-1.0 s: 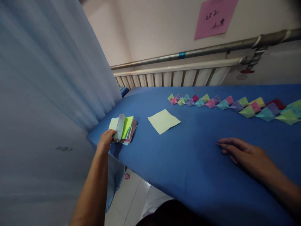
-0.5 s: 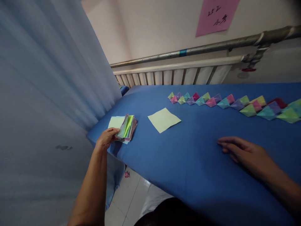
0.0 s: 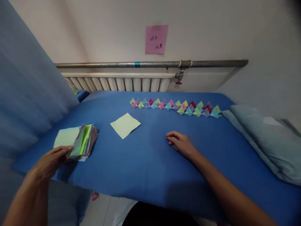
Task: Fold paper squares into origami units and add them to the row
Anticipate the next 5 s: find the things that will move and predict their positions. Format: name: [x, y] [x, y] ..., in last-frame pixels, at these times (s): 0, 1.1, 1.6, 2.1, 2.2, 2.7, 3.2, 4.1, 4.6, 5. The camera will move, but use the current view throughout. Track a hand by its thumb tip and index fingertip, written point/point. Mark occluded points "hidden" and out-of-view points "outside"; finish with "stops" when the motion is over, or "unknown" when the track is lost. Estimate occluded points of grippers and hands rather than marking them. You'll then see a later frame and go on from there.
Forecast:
pink paper square: hidden [73, 138] [71, 137] [64, 138] [62, 137] [55, 134] [132, 142] [150, 167] [152, 169] [150, 165]
left hand: [75, 147]/[72, 147] [68, 143]/[65, 142] [68, 145]/[65, 145] [62, 143]/[56, 144] [60, 143]/[58, 146] [53, 141]/[59, 142] [135, 158]/[140, 153] [138, 180]/[144, 176] [140, 181]/[143, 175] [138, 170]/[134, 160]
right hand: [168, 137]/[166, 137] [167, 137]/[165, 136] [166, 137]/[165, 137] [167, 137]/[165, 137] [166, 137]/[165, 136] [166, 137]/[165, 137] [164, 139]/[162, 141] [170, 172]/[162, 169] [170, 176]/[164, 174] [165, 167]/[169, 174]

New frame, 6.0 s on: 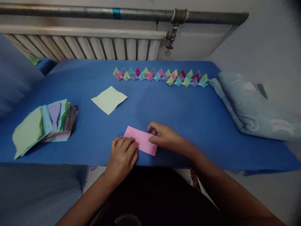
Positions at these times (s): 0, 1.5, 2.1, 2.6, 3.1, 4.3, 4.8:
pink paper square: [142, 141] [141, 137] [140, 136] [150, 140] [152, 146] [152, 142] [150, 138]
left hand: [137, 148]/[139, 143] [139, 145]/[142, 142] [147, 152]/[146, 145] [141, 147]/[144, 146] [140, 144]/[145, 140] [147, 153]/[150, 147] [147, 147]/[148, 147]
right hand: [153, 138]/[148, 133] [157, 140]/[158, 138] [160, 144]/[159, 148] [159, 148]/[161, 128] [147, 137]/[143, 127] [165, 150]/[158, 149] [164, 147]/[162, 148]

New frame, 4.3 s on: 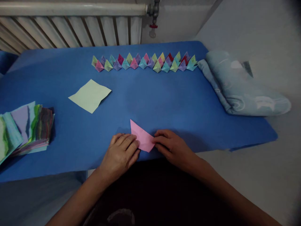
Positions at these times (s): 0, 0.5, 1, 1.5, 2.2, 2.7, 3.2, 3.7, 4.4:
pink paper square: [142, 137] [140, 133] [139, 133] [140, 136] [150, 76] [150, 84] [151, 87] [150, 91] [147, 97]
left hand: [138, 149]/[140, 143] [137, 143]/[139, 143] [133, 142]/[139, 138] [132, 142]/[134, 134] [149, 81]/[145, 88] [145, 83]/[145, 87] [145, 85]/[144, 91] [147, 83]/[143, 87] [143, 96]/[146, 89]
right hand: [156, 143]/[149, 143] [154, 139]/[153, 141] [155, 137]/[150, 132] [148, 139]/[149, 141] [156, 73]/[156, 78] [154, 71]/[152, 73] [153, 80]/[152, 74] [150, 89]/[152, 90] [148, 92]/[147, 92]

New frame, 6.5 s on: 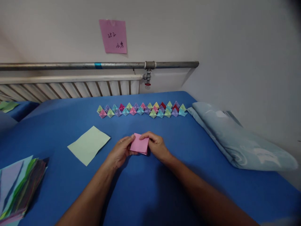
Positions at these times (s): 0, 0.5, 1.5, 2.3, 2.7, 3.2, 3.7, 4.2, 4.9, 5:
pink paper square: [140, 144] [138, 148] [138, 156] stops
left hand: [137, 136]/[136, 140] [138, 138]/[135, 142] [134, 150]/[139, 149] [134, 163]/[137, 154] [135, 160]/[137, 156] [132, 156]/[135, 155] [132, 156]/[133, 155] [131, 154]/[131, 156] [130, 152]/[128, 157] [130, 152]/[128, 157]
right hand: [146, 140]/[141, 141] [141, 143]/[140, 135] [142, 149]/[139, 150] [147, 158]/[140, 155] [144, 157]/[141, 156] [142, 159]/[142, 156] [144, 155]/[141, 155] [145, 150]/[145, 154] stops

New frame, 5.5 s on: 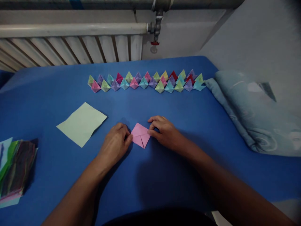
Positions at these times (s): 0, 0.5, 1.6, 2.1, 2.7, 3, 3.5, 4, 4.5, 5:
left hand: [131, 134]/[129, 139] [129, 134]/[130, 134] [124, 147]/[132, 139] [133, 143]/[136, 135] [133, 137]/[134, 137] [131, 141]/[134, 136] [132, 135]/[132, 135] [133, 133]/[130, 135] stops
right hand: [150, 129]/[152, 134] [149, 129]/[153, 133] [153, 128]/[151, 130] [145, 135]/[141, 135] [141, 139]/[140, 138] [141, 137]/[139, 137] [139, 134]/[141, 135] [138, 131]/[142, 134] [139, 133]/[138, 133] [136, 133]/[139, 132]

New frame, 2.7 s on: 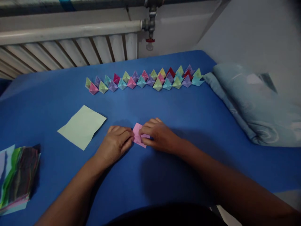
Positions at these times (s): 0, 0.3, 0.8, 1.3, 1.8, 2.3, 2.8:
left hand: [133, 137]/[135, 137] [132, 141]/[134, 136] [132, 135]/[132, 135] [133, 133]/[131, 136] [133, 132]/[130, 136] [133, 133]/[129, 135] [131, 135]/[127, 132]
right hand: [141, 139]/[140, 138] [142, 136]/[139, 137] [139, 134]/[141, 135] [138, 131]/[143, 134] [139, 132]/[138, 133] [136, 132]/[139, 132] [139, 130]/[138, 131]

